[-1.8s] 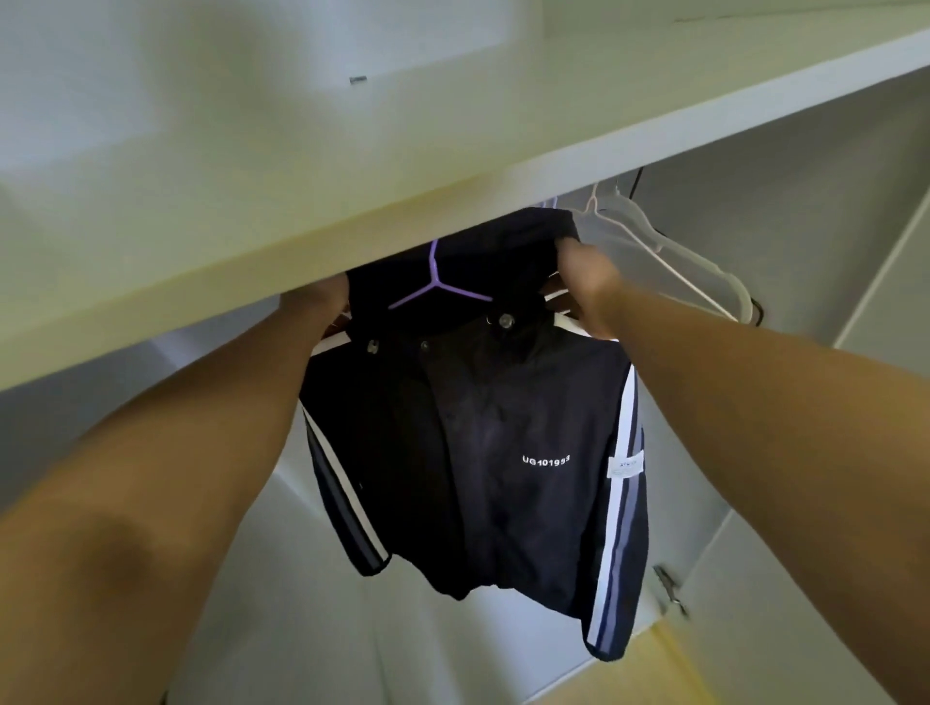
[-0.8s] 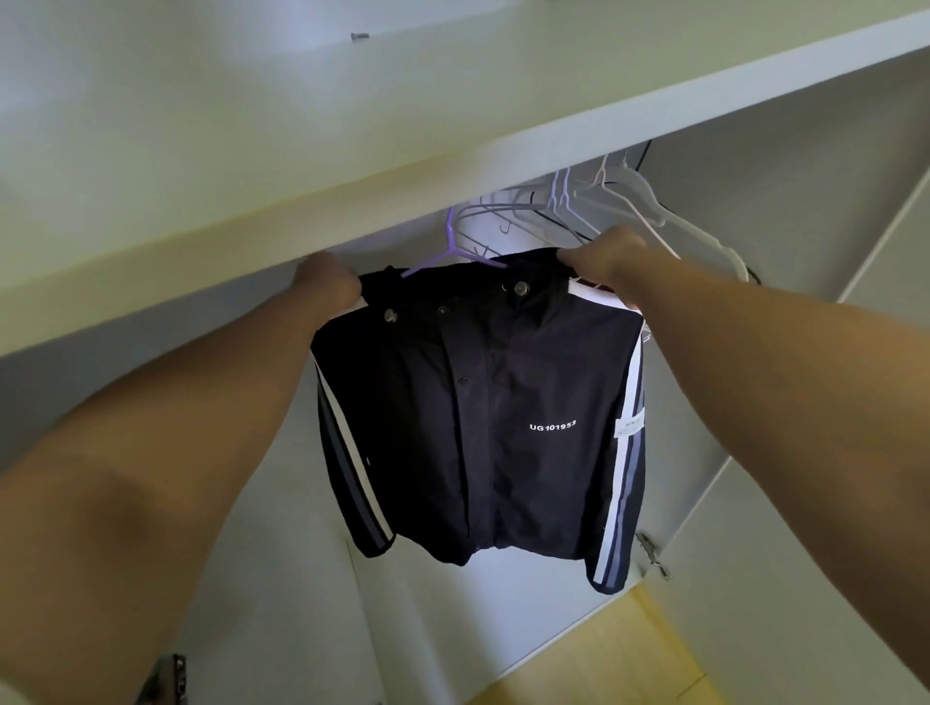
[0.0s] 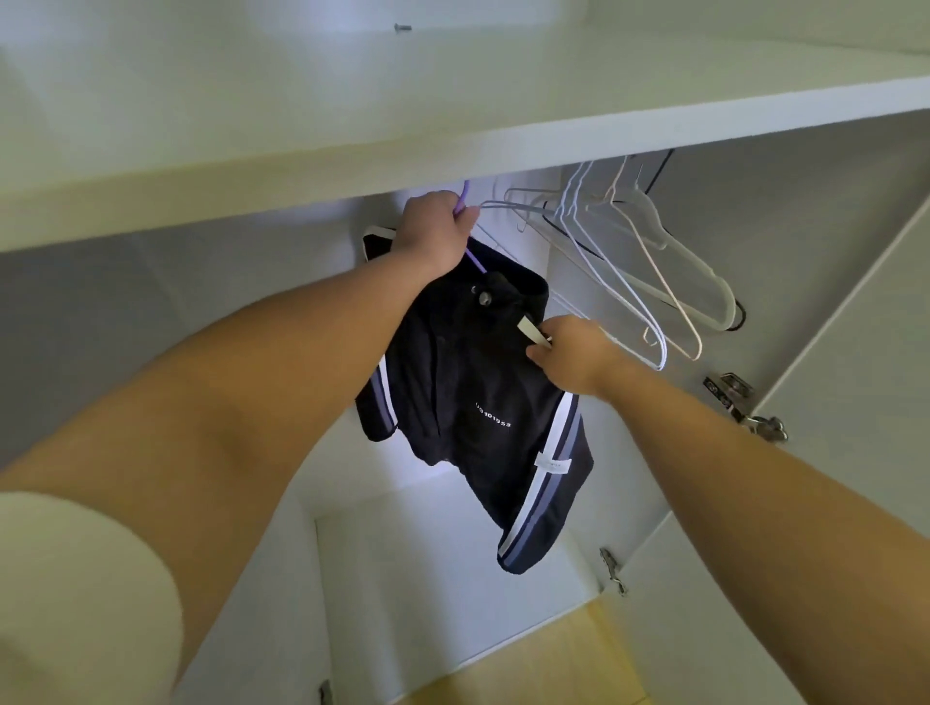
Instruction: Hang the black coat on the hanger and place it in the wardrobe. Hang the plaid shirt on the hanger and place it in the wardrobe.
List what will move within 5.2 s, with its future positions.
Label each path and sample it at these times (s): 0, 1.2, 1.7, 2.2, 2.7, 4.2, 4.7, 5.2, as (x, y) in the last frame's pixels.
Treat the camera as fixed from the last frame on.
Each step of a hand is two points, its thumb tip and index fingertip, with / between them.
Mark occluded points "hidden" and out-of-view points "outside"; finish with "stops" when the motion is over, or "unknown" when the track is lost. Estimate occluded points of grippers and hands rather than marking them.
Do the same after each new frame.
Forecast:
black jacket with striped sleeves: (477, 385) (228, 628) (231, 607) (260, 433) (260, 433) (260, 433) (260, 433) hidden
purple hanger: (466, 244) (125, 317) (125, 299) (125, 299) hidden hidden hidden hidden
white wire hanger: (581, 262) (581, 262) (581, 262) (581, 262) (619, 260) (510, 246) (654, 375) outside
left hand: (466, 206)/(460, 228) (106, 264)/(110, 286) (241, 328)/(243, 335) (586, 307)/(582, 323) (609, 289)/(606, 306) (572, 245)/(565, 258) (653, 360)/(664, 385) (851, 690)/outside
right hand: (533, 344)/(544, 354) (155, 483)/(175, 489) (314, 445)/(305, 471) (640, 413)/(618, 409) (636, 374)/(639, 362) (660, 349)/(631, 358) (822, 482)/(800, 484) outside

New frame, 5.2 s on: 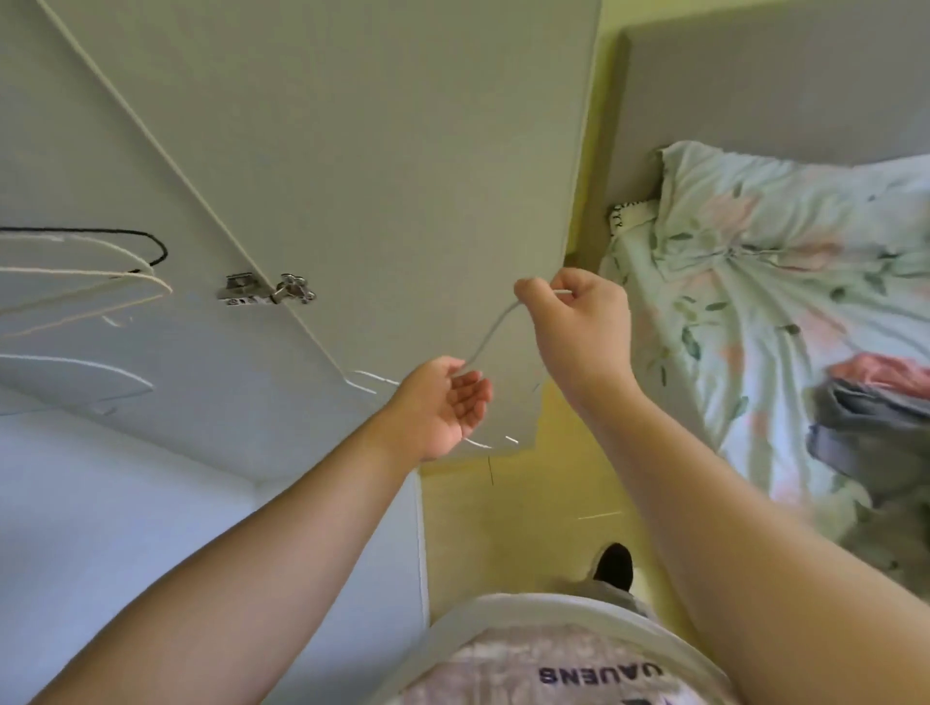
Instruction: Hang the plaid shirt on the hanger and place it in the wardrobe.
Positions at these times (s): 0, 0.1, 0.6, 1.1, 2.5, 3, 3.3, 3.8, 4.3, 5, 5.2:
white wire hanger: (462, 381) (541, 377) outside outside outside outside outside outside outside outside outside
gray plaid shirt: (894, 538) (894, 538) (894, 538) (894, 538) (894, 538) outside outside outside outside outside outside
left hand: (464, 368)/(476, 378) (531, 369)/(539, 386) (834, 387)/(815, 416) outside outside outside outside outside outside outside outside
right hand: (525, 287)/(559, 323) (600, 300)/(618, 334) outside outside outside outside outside outside outside outside outside

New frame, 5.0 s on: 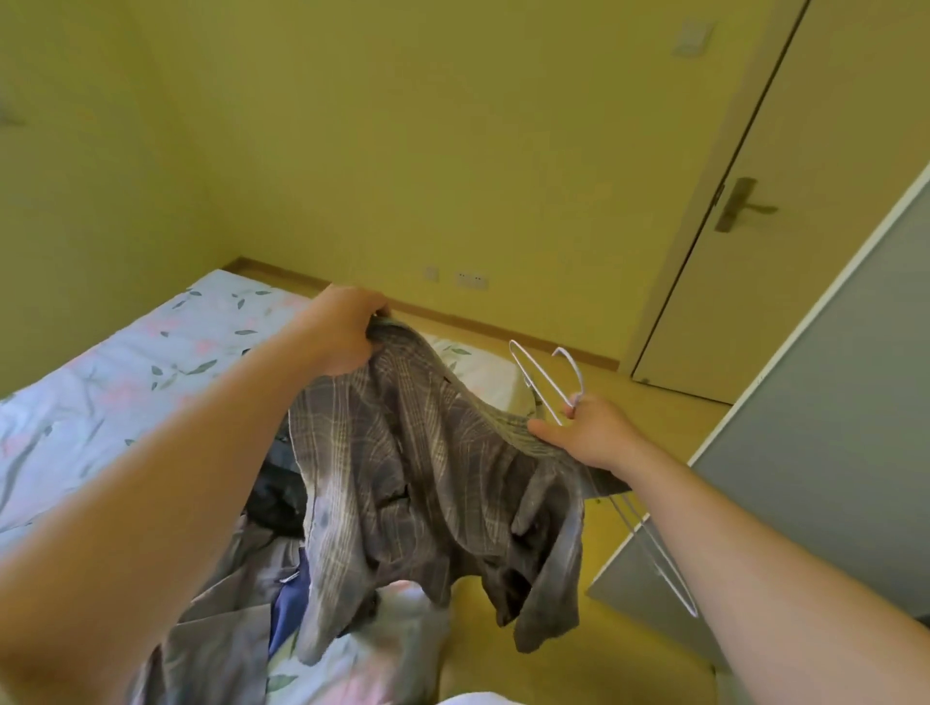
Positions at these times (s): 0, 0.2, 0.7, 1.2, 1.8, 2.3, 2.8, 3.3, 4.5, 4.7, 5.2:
white wire hanger: (578, 429) (566, 441) (579, 411) (601, 377) (602, 394) (544, 430) (525, 430) (526, 440) (522, 408) (493, 396) (481, 379)
gray plaid shirt: (436, 472) (441, 486) (465, 508) (471, 482) (470, 480) (414, 502) (422, 484) (468, 469) (462, 451) (474, 444) (473, 443)
left hand: (371, 338)/(383, 325) (366, 341)/(361, 351) (366, 427)/(364, 411) (383, 400)/(378, 407) (429, 377)/(423, 400) (395, 358)/(397, 366) (438, 364)/(436, 388) (536, 382)/(530, 385) (521, 351)/(515, 355) (494, 343)/(488, 345) (472, 326)/(464, 330)
right hand: (527, 418)/(566, 424) (509, 448)/(533, 456) (541, 416)/(571, 437) (567, 368)/(604, 405) (587, 407)/(613, 410) (543, 403)/(574, 443) (533, 415)/(552, 439) (545, 383)/(536, 390) (540, 471)/(531, 476) (585, 399)/(584, 425) (600, 389)/(619, 423)

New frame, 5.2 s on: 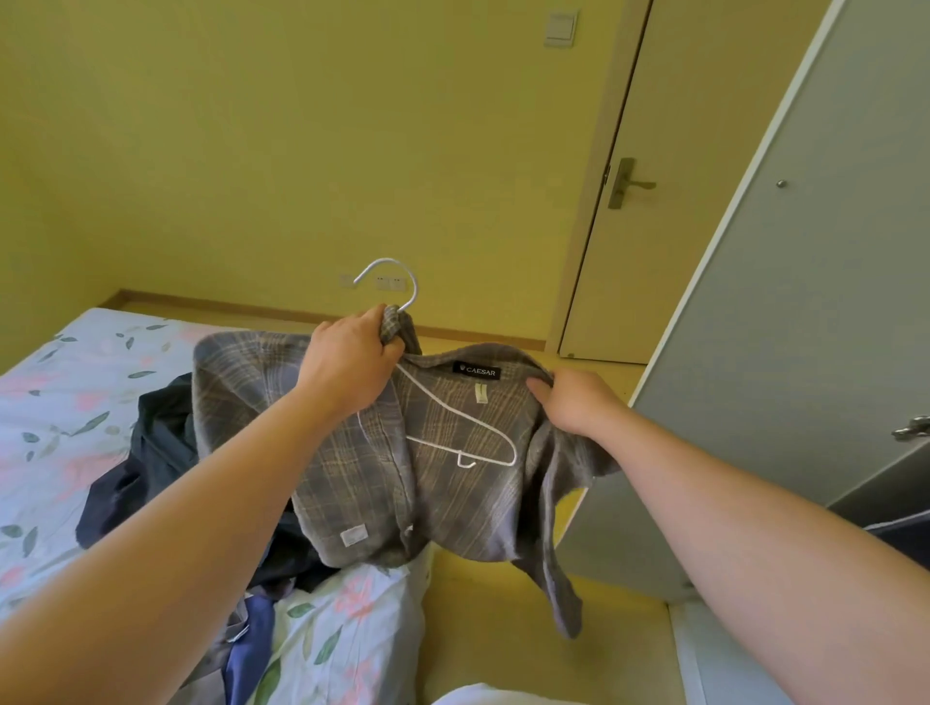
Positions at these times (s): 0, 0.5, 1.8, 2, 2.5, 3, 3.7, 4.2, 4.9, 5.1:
white wire hanger: (410, 385) (442, 380) outside outside outside outside hidden outside outside outside
gray plaid shirt: (414, 451) (416, 452) outside outside outside outside outside outside outside outside
left hand: (392, 333)/(384, 339) (433, 355)/(426, 353) outside outside outside outside outside outside outside outside
right hand: (528, 375)/(550, 404) (503, 344)/(495, 362) outside outside outside outside unknown

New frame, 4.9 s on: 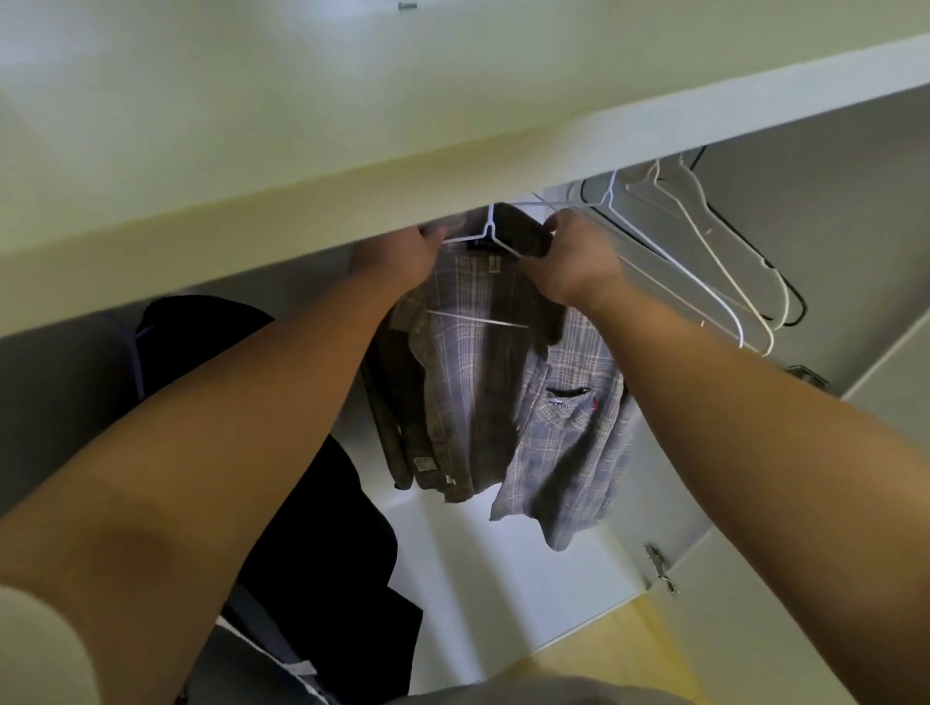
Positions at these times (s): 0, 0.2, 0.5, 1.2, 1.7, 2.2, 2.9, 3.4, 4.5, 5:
gray plaid shirt: (494, 371) (489, 373) (492, 390) (493, 404) (502, 403) (498, 390) (497, 383) (502, 392) (493, 417) (497, 438)
left hand: (439, 221)/(419, 242) (417, 215)/(415, 241) (408, 246)/(421, 262) (434, 250)/(431, 262) (421, 263)/(416, 284) (399, 298)/(406, 307) (426, 374)/(430, 365) (437, 433)/(442, 424) (468, 393)/(469, 392) (482, 402)/(476, 403)
right hand: (524, 257)/(548, 239) (544, 235)/(542, 245) (551, 231)/(538, 236) (543, 257)/(538, 265) (548, 262)/(561, 269) (565, 292)/(572, 278) (578, 396)/(576, 382) (539, 407)/(555, 389) (533, 394)/(542, 395) (530, 406)/(532, 417)

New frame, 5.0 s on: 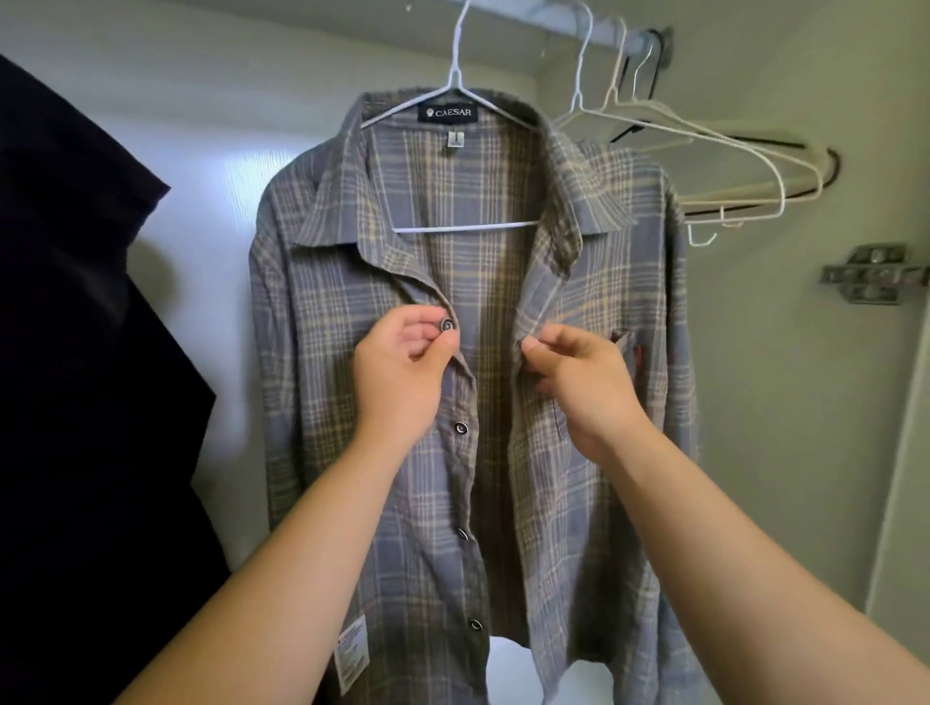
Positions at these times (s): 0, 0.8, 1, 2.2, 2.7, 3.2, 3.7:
left hand: (452, 334)/(444, 317) (448, 331)/(456, 309) (440, 323)/(448, 306) (453, 303)/(450, 302) (435, 302)/(443, 321) (433, 308)/(434, 317) (429, 318)/(425, 311)
right hand: (525, 342)/(532, 345) (468, 333)/(468, 347) (464, 335)/(464, 347) (441, 318)/(456, 328) (433, 329)/(449, 336) (448, 322)/(445, 340) (438, 328)/(439, 335)

